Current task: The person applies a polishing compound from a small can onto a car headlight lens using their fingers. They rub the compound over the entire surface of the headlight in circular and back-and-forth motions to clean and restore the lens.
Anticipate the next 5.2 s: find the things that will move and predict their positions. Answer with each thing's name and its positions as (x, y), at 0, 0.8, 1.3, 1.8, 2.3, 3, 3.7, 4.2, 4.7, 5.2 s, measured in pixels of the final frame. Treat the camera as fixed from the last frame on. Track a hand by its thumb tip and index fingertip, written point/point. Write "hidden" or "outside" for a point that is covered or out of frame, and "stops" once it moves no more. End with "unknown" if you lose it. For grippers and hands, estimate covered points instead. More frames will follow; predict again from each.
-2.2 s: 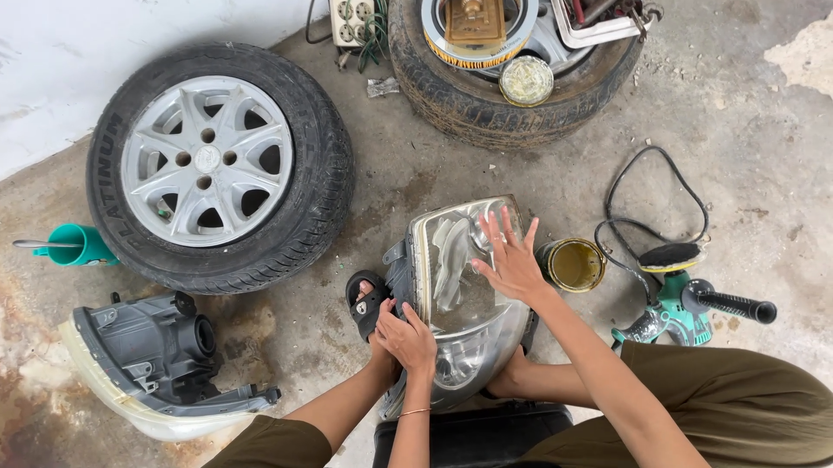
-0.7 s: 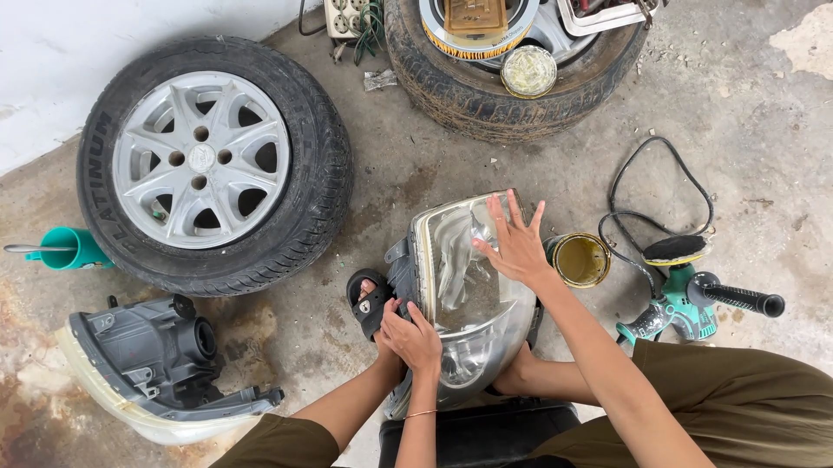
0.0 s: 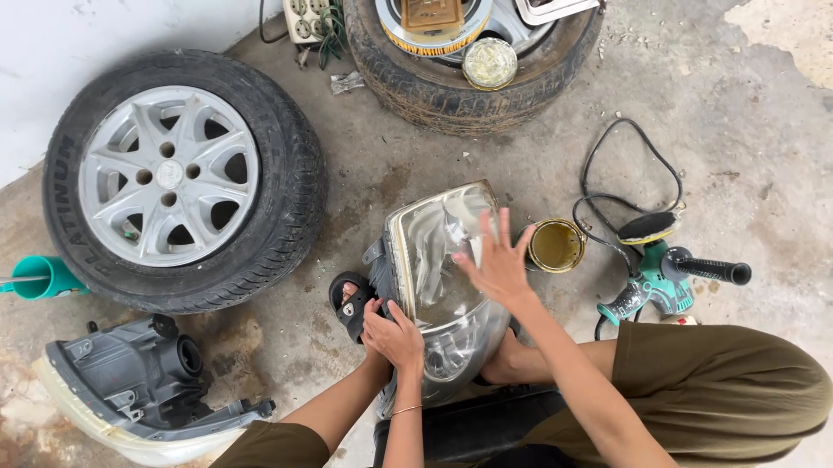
right hand: (452, 253)/(482, 212) (421, 245)/(447, 202) (436, 259)/(470, 218) (406, 301)/(436, 245) (409, 349)/(419, 285) (539, 256)/(549, 242) (521, 288)/(514, 279) (544, 257)/(548, 247) (543, 253)/(542, 252) (507, 284)/(501, 274)

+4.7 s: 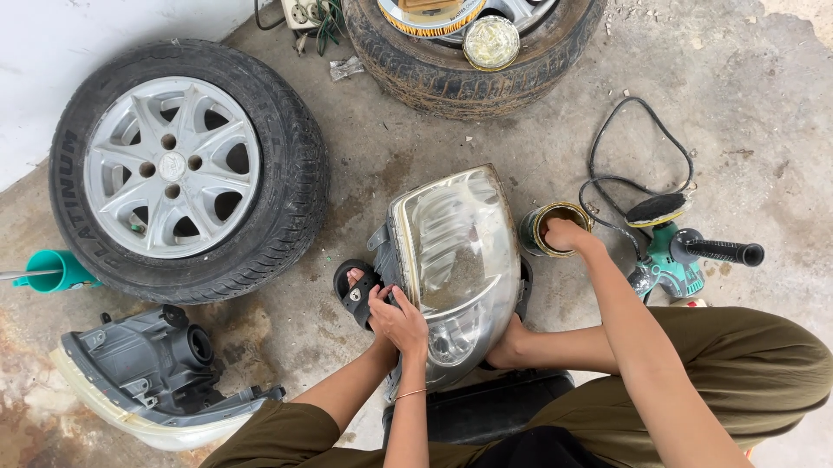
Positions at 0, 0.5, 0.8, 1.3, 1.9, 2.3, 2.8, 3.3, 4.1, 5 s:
right hand: (549, 238)/(548, 238) (511, 270)/(504, 259) (499, 262)/(509, 246) (463, 266)/(484, 225) (484, 272)/(486, 228) (496, 268)/(525, 235) (471, 283)/(499, 237) (441, 297)/(460, 244) (407, 249)/(428, 200) (422, 216)/(440, 171)

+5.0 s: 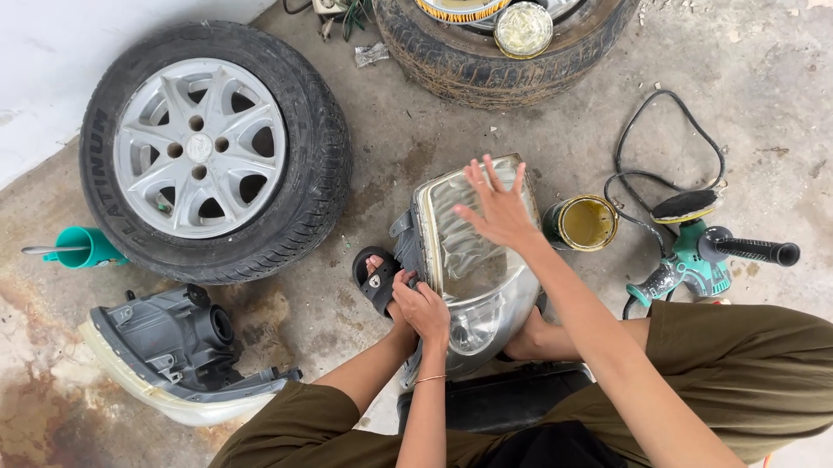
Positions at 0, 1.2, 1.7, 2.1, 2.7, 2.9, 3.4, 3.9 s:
left hand: (418, 286)/(408, 273) (419, 286)/(407, 273) (418, 286)/(407, 273) (418, 286)/(406, 274) (393, 291)/(400, 279) (386, 298)/(398, 282) (389, 296)/(401, 283) (451, 294)/(425, 283)
right hand: (448, 205)/(466, 160) (474, 272)/(497, 221) (484, 279)/(524, 239) (463, 305)/(484, 256) (458, 299)/(496, 256) (421, 327)/(445, 274) (442, 330)/(460, 277) (571, 230)/(576, 219)

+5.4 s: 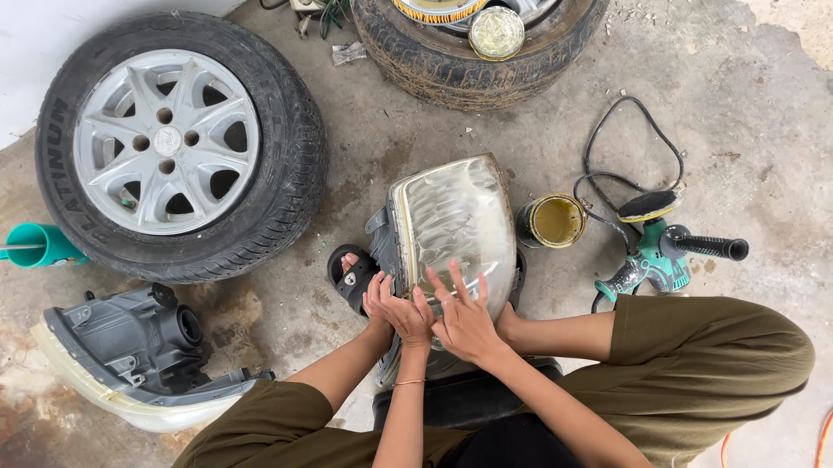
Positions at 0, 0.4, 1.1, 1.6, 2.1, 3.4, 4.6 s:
right hand: (441, 318)/(436, 302) (469, 294)/(479, 257) (428, 304)/(415, 275) (428, 249)/(409, 217) (415, 228)/(410, 211) (434, 232)/(438, 205) (469, 296)/(476, 258)

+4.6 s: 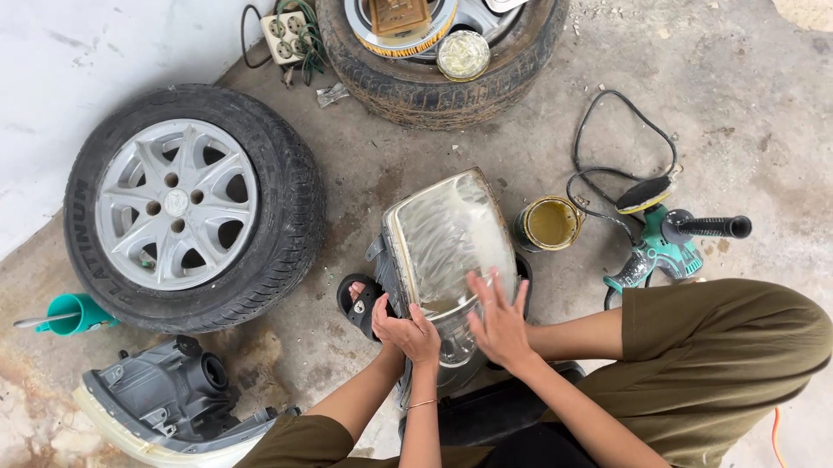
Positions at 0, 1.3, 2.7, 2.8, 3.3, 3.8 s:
right hand: (469, 311)/(470, 273) (553, 224)/(550, 222) (491, 297)/(520, 251) (498, 292)/(528, 252) (472, 300)/(491, 258) (481, 271)/(502, 238)

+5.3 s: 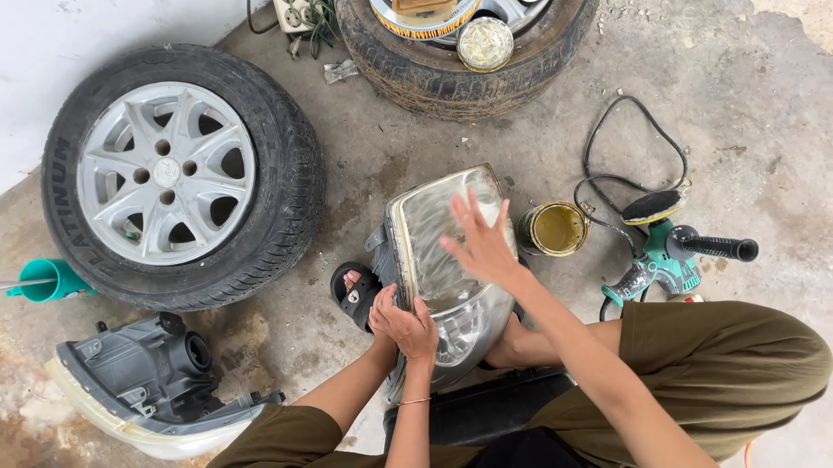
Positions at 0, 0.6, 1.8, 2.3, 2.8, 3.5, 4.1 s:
right hand: (436, 240)/(450, 195) (461, 221)/(478, 189) (471, 261)/(486, 225) (481, 281)/(505, 242) (438, 311)/(468, 262) (423, 311)/(426, 255) (420, 262)/(432, 214)

